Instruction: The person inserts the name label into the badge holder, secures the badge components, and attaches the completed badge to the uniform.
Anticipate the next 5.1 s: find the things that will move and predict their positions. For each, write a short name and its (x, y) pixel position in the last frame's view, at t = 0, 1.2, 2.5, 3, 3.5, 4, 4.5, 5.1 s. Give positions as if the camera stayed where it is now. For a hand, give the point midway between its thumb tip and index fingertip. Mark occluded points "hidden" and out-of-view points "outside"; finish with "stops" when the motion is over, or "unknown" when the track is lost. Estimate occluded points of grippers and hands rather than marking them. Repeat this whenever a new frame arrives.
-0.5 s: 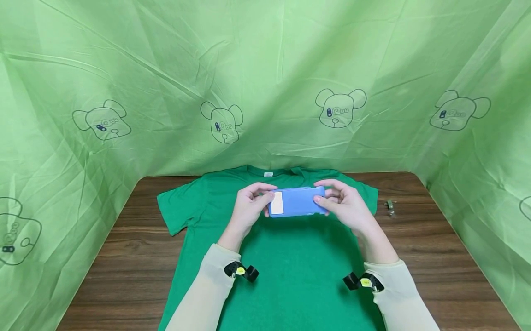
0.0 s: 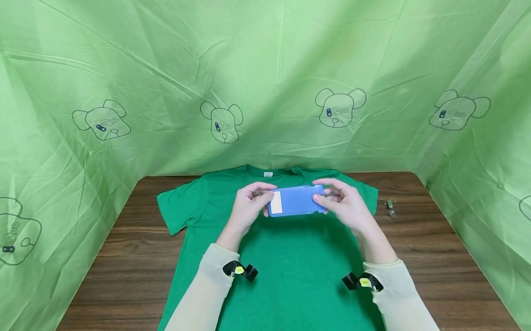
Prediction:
left hand: (273, 191) (272, 189) (275, 189) (276, 190) (276, 190) (278, 192) (280, 192) (296, 200)

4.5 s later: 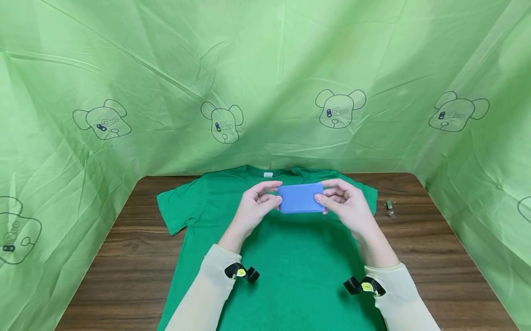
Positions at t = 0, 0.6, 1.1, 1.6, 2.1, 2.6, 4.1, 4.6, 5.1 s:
small metal badge clip: (390, 209) (390, 209) (390, 209) (390, 209) (390, 209) (390, 209) (388, 209) (383, 187) (366, 181)
left hand: (280, 192) (296, 200) (300, 206) (299, 207) (298, 203) (299, 204) (301, 206) stops
right hand: (317, 192) (317, 191) (316, 195) (323, 191) (365, 185) (398, 190) (388, 202) (384, 182) (364, 178)

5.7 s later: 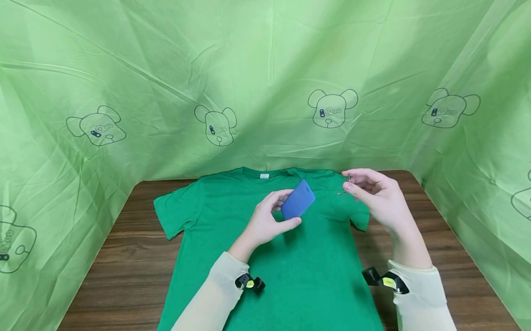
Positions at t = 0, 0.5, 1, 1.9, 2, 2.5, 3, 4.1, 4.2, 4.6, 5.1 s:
blue badge holder: (299, 200) (299, 199) (302, 203) (306, 207) (305, 207) (304, 206) (306, 207) (311, 210) stops
small metal badge clip: (346, 183) (338, 184) (330, 186) (325, 187) stops
right hand: (345, 181) (337, 182) (329, 186) (324, 184) (325, 183) (321, 183) (320, 187) stops

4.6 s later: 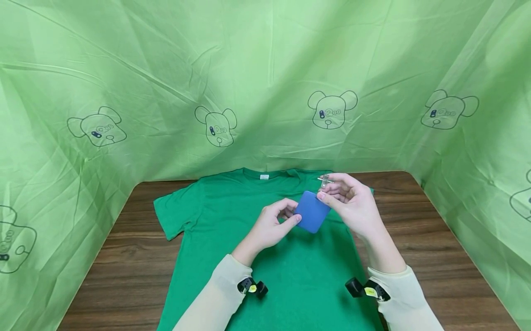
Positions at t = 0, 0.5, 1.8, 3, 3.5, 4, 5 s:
blue badge holder: (311, 211) (312, 212) (313, 215) (305, 221) (300, 223) stops
small metal badge clip: (324, 182) (324, 184) (321, 188) (306, 197) (297, 200) stops
left hand: (300, 215) (300, 215) (301, 216) (298, 206) stops
right hand: (322, 187) (322, 188) (323, 187) (309, 201) (301, 203) (302, 201) (301, 206)

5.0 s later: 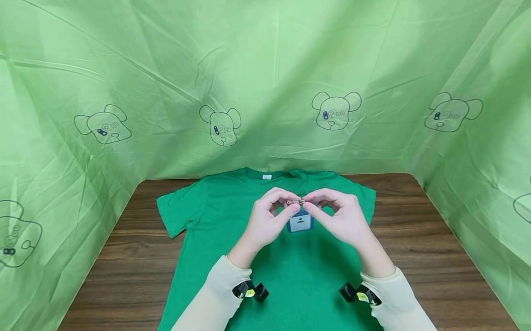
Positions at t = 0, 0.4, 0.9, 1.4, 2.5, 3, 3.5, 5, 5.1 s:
left hand: (298, 207) (297, 204) (295, 202) (295, 202) (295, 203) (295, 200) stops

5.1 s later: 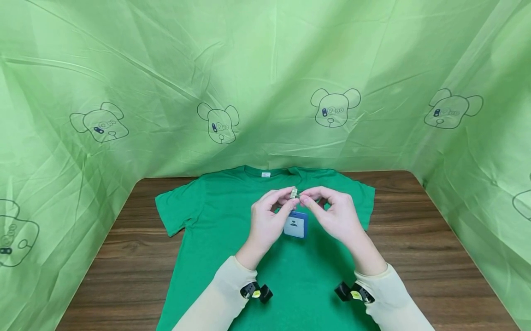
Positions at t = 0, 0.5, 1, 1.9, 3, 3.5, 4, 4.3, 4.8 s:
blue badge holder: (295, 224) (287, 229) (281, 233) (283, 214) (292, 213) stops
small metal badge clip: (294, 195) (288, 195) (284, 196) (287, 185) (293, 185) stops
left hand: (296, 196) (290, 195) (284, 197) (286, 183) (294, 183) stops
right hand: (301, 198) (306, 197) (311, 199) (305, 187) stops

